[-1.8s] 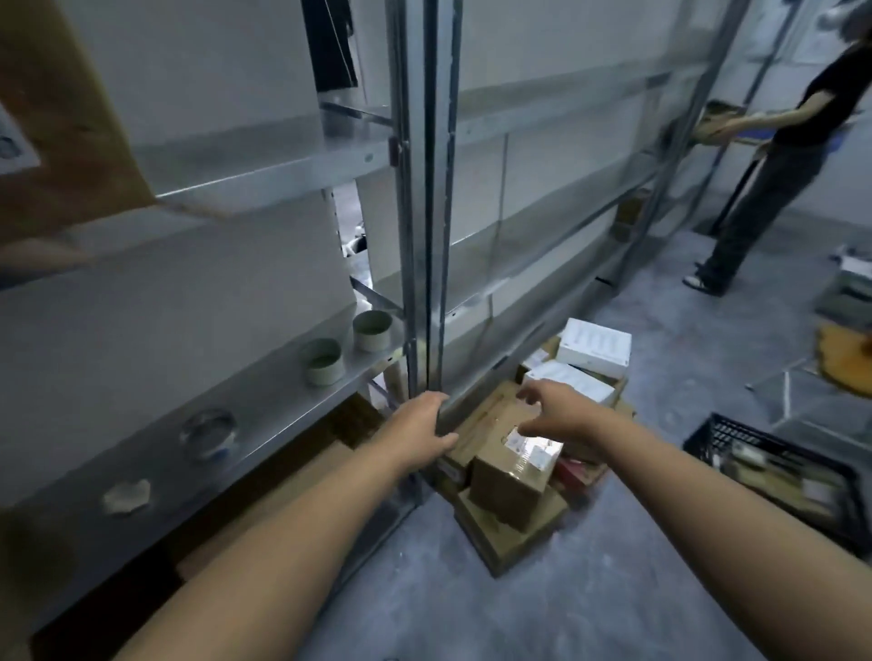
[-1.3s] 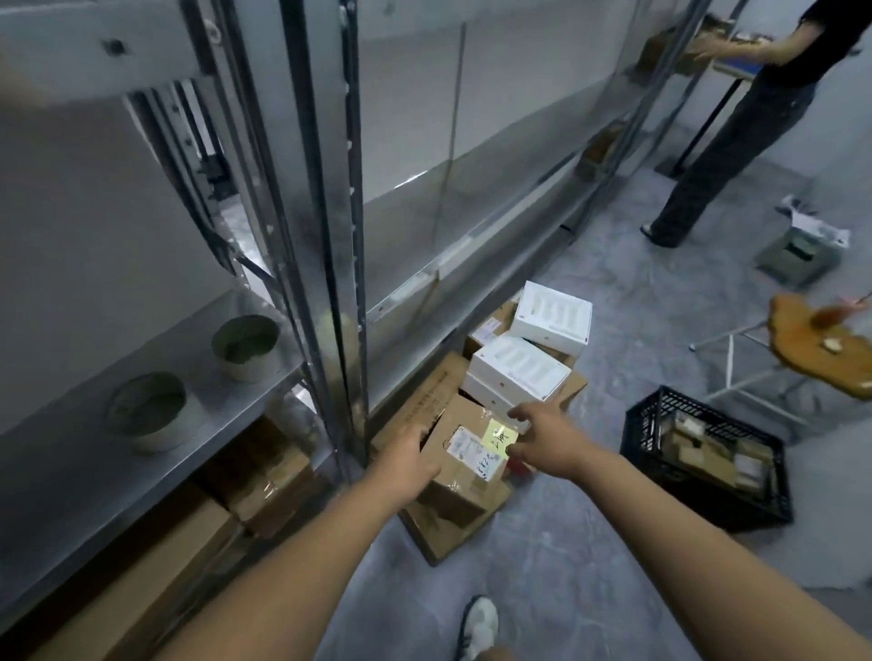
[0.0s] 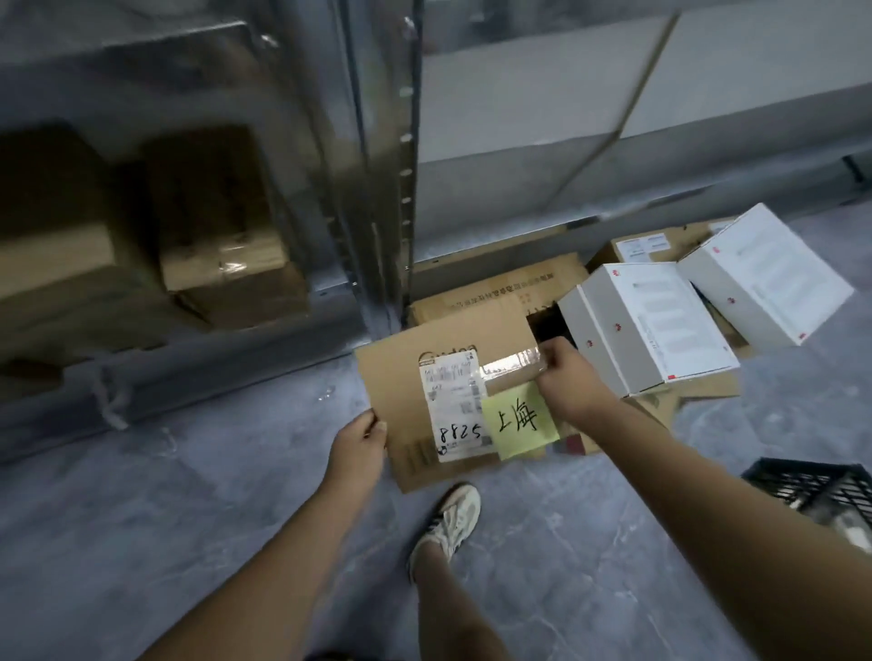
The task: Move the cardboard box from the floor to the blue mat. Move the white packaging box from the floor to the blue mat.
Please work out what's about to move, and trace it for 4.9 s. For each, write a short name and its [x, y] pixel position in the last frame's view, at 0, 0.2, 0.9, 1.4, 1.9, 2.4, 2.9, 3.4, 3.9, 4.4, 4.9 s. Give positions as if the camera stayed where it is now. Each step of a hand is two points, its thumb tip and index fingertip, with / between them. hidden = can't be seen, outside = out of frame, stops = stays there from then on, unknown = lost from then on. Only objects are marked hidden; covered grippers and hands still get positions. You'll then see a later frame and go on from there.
cardboard box with yellow sticky note: [456, 391] [307, 444] hidden hidden hidden outside outside outside outside hidden hidden
left hand: [381, 425]/[397, 424] [203, 475]/[219, 444] unknown
right hand: [542, 370]/[537, 350] [430, 411]/[433, 378] unknown

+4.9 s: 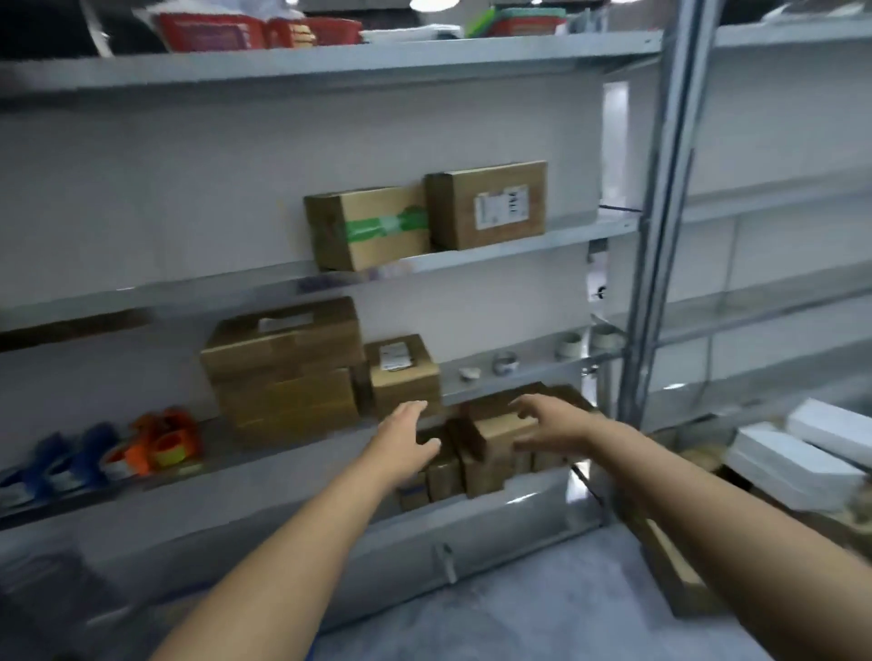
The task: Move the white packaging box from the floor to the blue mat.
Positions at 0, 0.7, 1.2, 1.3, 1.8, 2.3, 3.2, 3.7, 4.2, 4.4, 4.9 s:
white Huawei packaging box: [834, 432] [834, 432] [834, 432] [834, 432] [834, 432] [834, 432] [825, 427] [838, 397] [844, 327] [857, 317] [771, 314]
left hand: [440, 436]/[425, 399] [721, 420]/[709, 394] [764, 371]/[754, 358] [785, 372]/[778, 361] [828, 370]/[809, 363] [805, 370]/[788, 367] [810, 433]/[815, 438] [816, 397]/[810, 399] [830, 318]/[809, 320] [839, 300]/[822, 300] [744, 335]/[733, 338]
right hand: [510, 447]/[507, 409] [857, 441]/[862, 420] outside outside outside outside [809, 408]/[814, 406] [827, 375]/[826, 380] [836, 311]/[816, 329] [821, 286]/[794, 300] [750, 287]/[727, 306]

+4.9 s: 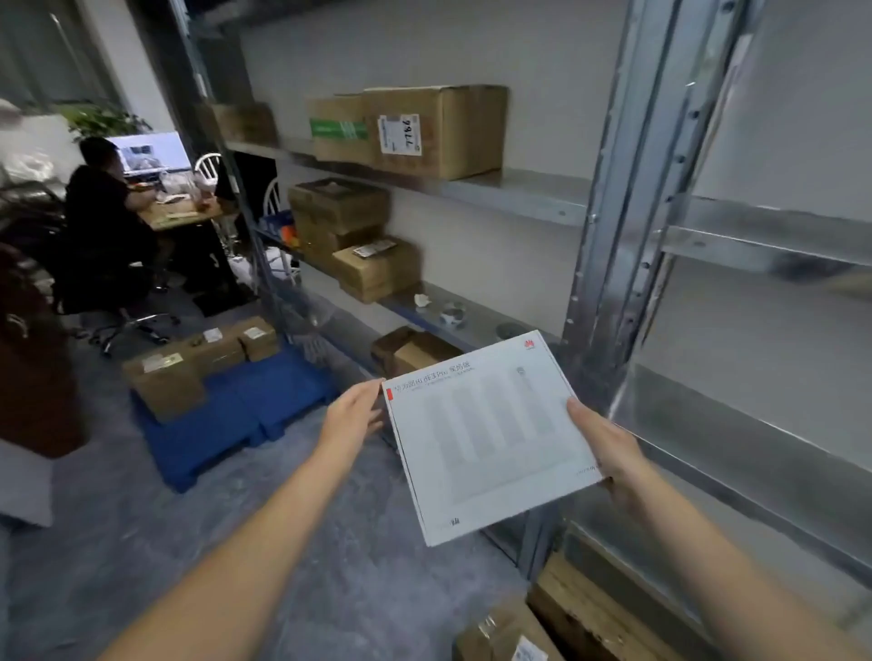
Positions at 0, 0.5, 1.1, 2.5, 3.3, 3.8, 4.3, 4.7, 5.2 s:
white Huawei packaging box: [490, 435] [307, 387] [218, 322] [227, 327] [230, 368] [228, 365] [228, 365] [228, 365] hidden
left hand: [378, 388]/[389, 389] [241, 410]/[257, 403] [163, 334]/[168, 329] [208, 338]/[202, 336] [226, 380]/[214, 384] [210, 291]/[206, 291] [178, 224]/[172, 217] [169, 228]/[172, 218] [215, 216]/[227, 202]
right hand: [565, 404]/[556, 414] [359, 354]/[362, 370] [257, 298]/[256, 308] [248, 326]/[254, 324] [259, 366]/[255, 365] [223, 294]/[221, 295] [191, 225]/[192, 220] [189, 229]/[196, 226] [228, 227]/[247, 218]

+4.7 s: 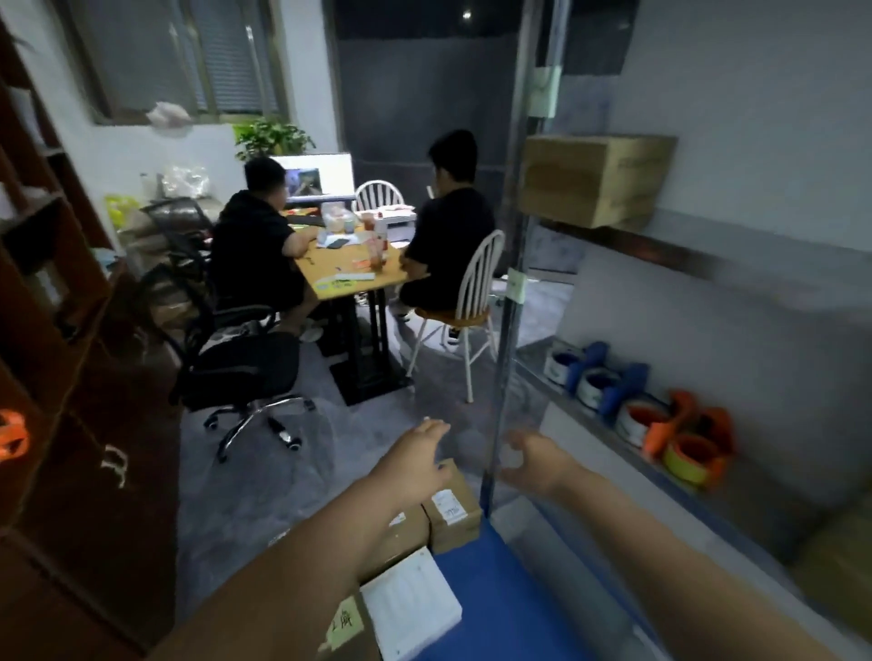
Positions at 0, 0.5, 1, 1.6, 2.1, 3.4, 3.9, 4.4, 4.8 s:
left hand: [450, 461]/[445, 416] outside unknown
right hand: [498, 467]/[498, 443] outside unknown

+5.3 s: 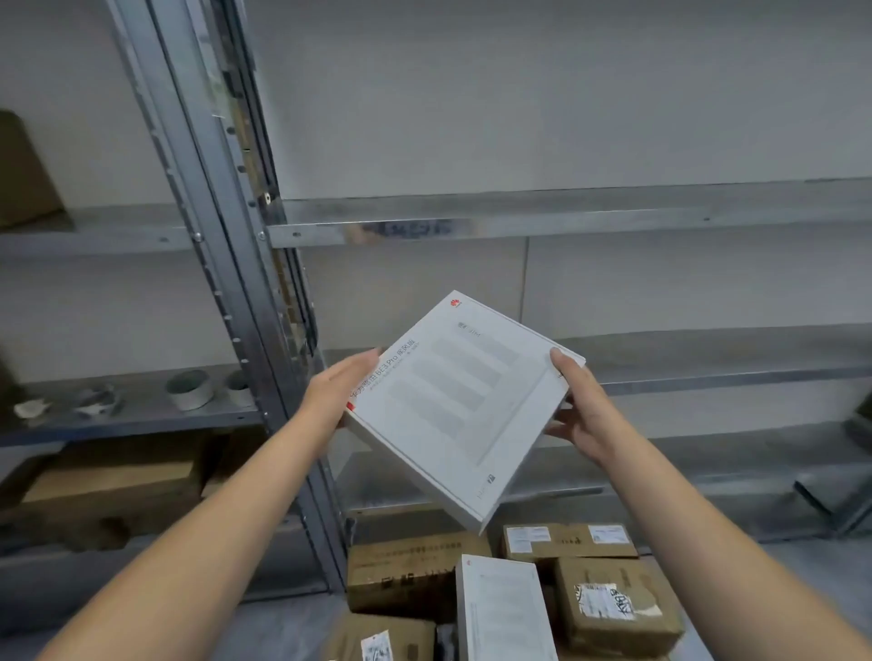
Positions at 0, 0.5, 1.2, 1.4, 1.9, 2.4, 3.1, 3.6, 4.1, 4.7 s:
white Huawei packaging box: [463, 406] [416, 391] [189, 505] outside outside outside outside outside outside outside
left hand: [379, 356]/[382, 355] [340, 418]/[347, 419] [85, 586]/[94, 574] outside outside outside outside outside outside outside
right hand: [550, 354]/[542, 362] [496, 396]/[504, 392] [282, 481]/[275, 463] [121, 529]/[123, 509] outside outside outside outside outside outside

